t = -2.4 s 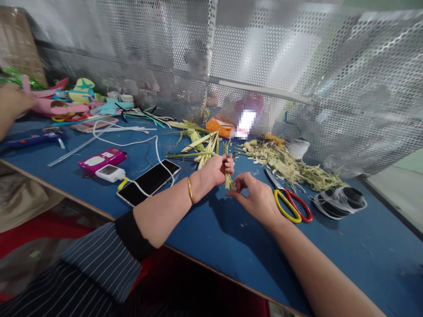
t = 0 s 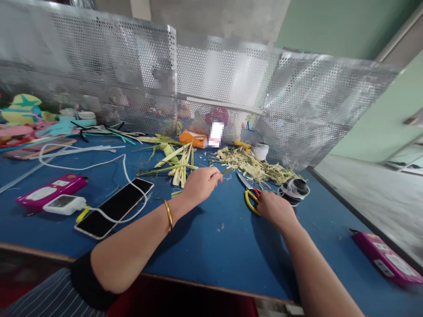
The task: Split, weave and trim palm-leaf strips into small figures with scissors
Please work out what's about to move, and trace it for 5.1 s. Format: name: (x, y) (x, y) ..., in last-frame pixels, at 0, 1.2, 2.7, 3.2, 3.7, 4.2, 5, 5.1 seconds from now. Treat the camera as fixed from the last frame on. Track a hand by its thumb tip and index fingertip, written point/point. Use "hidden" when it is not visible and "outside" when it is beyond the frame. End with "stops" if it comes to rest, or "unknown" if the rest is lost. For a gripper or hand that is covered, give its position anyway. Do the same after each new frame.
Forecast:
bundle of green palm-leaf strips: (178, 192) (228, 177) (229, 179) (230, 181) (183, 199) (184, 198) (230, 180) (230, 180)
scissors with red and yellow handles: (251, 194) (230, 199) stops
black spool of white string: (295, 190) (301, 188) (288, 197) (290, 197) (294, 198) (296, 194) stops
left hand: (218, 176)/(220, 184) (221, 179)/(223, 188) (222, 182)/(224, 190) stops
right hand: (263, 204)/(261, 204) (276, 188)/(277, 193) (294, 189)/(285, 182) (282, 183)/(280, 185) (276, 186)/(276, 180) (295, 172)/(293, 171) (321, 167)/(318, 173) (313, 171)/(315, 180)

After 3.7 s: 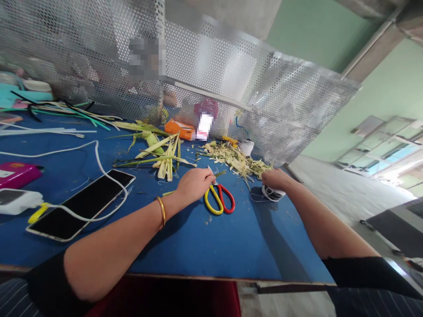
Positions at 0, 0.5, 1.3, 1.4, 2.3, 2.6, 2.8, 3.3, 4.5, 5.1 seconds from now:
bundle of green palm-leaf strips: (169, 193) (170, 193) (219, 174) (220, 174) (171, 194) (171, 194) (172, 194) (171, 194) (221, 175) (221, 174)
right hand: (258, 181)/(258, 175) (275, 168)/(274, 167) (297, 165)/(294, 169) (291, 168)/(291, 176) (272, 182)/(275, 180) (279, 187)/(270, 175) (283, 182)/(280, 177) (271, 200)/(268, 203) (271, 210)/(271, 216) (274, 157)/(275, 156)

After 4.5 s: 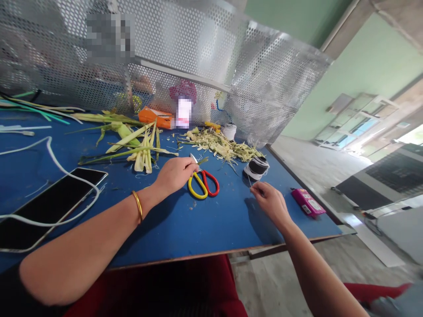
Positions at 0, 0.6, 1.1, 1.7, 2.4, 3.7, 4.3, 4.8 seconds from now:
bundle of green palm-leaf strips: (202, 161) (201, 161) (202, 164) (175, 201) (162, 181) (160, 182) (156, 178) (158, 185)
scissors with red and yellow handles: (202, 179) (202, 179) (202, 179) (202, 179) (197, 178) (222, 193) (222, 208) (222, 208)
piece of thin white string: hidden hidden (289, 186) (231, 193) (176, 186) (172, 183) (171, 176) (170, 182)
left hand: (194, 166)/(196, 174) (195, 165)/(196, 173) (195, 169)/(195, 176) (210, 186)/(206, 193) (186, 162)/(186, 165) (185, 158)/(184, 163) (182, 152)/(182, 157) (185, 154)/(185, 161)
right hand: (253, 189)/(253, 194) (253, 139)/(254, 138) (318, 198)/(311, 200) (197, 200)/(195, 204) (205, 187)/(208, 182) (215, 179)/(212, 189) (239, 169)/(250, 170) (253, 158)/(262, 165)

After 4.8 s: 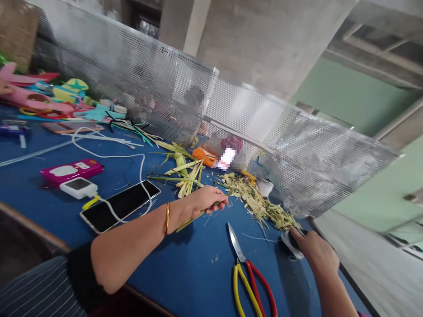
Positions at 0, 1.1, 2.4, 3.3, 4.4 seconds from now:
bundle of green palm-leaf strips: (197, 216) (209, 219) (241, 219) (183, 206) (183, 201)
piece of thin white string: (208, 218) (238, 204) (239, 208) (227, 213) (227, 209)
left hand: (227, 198)/(226, 204) (235, 199)/(233, 205) (239, 218)/(237, 227) (226, 208)/(224, 215) (224, 204)/(222, 208)
right hand: (294, 228)/(304, 242) (243, 203)/(241, 210) (241, 207)/(240, 215) (230, 221)/(228, 232) (228, 221)/(224, 229)

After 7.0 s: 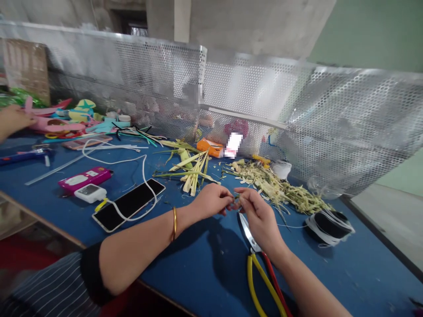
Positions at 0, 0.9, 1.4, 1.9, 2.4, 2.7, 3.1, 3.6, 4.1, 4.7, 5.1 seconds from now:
bundle of green palm-leaf strips: (233, 202) (211, 250) (211, 249) (195, 264) (190, 252) (194, 249) (192, 253) (193, 255) (192, 256) (194, 254) (195, 253)
piece of thin white string: (235, 200) (229, 206) (220, 205) (223, 205) (223, 206) (220, 207) (222, 209) (222, 212) stops
left hand: (232, 200)/(234, 206) (230, 214)/(230, 218) (213, 205)/(217, 204) (218, 233)/(216, 234) (218, 226)/(216, 229) (220, 209)/(218, 215) (222, 212)/(219, 218) (221, 218)/(221, 223) (224, 223)/(223, 226) (226, 211)/(223, 217) (226, 211)/(223, 216)
right hand: (242, 197)/(239, 208) (236, 202)/(234, 207) (234, 204)/(232, 211) (228, 211)/(228, 218) (228, 214)/(224, 221) (224, 215)/(226, 224) (225, 209)/(228, 220) (224, 204)/(226, 216) (225, 205)/(224, 205) (226, 215)/(228, 222) (225, 215)/(226, 219)

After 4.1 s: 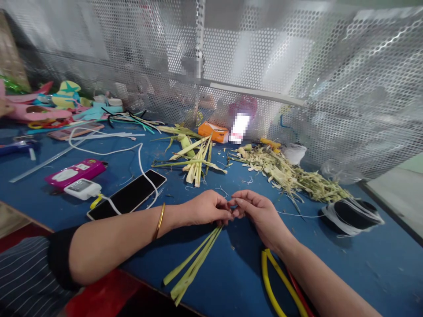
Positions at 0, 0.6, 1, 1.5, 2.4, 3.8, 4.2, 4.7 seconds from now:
bundle of green palm-leaf strips: (200, 254) (202, 250) (203, 250) (202, 248) (209, 251) (201, 241) (211, 242) (200, 219)
piece of thin white string: (231, 206) (232, 206) (231, 206) (232, 205) (232, 197) (232, 204) (233, 201) (230, 198)
left hand: (233, 217)/(232, 221) (235, 204)/(231, 210) (234, 204)/(232, 209) (233, 203)/(231, 209) (231, 211)/(234, 209) (229, 200)/(232, 204) (228, 199)/(230, 203) (221, 190)/(219, 194)
right hand: (235, 198)/(233, 197) (234, 207)/(237, 215) (234, 208)/(235, 212) (232, 209)/(235, 217) (240, 204)/(233, 193) (232, 206)/(228, 207) (235, 201)/(234, 205) (244, 205)/(242, 211)

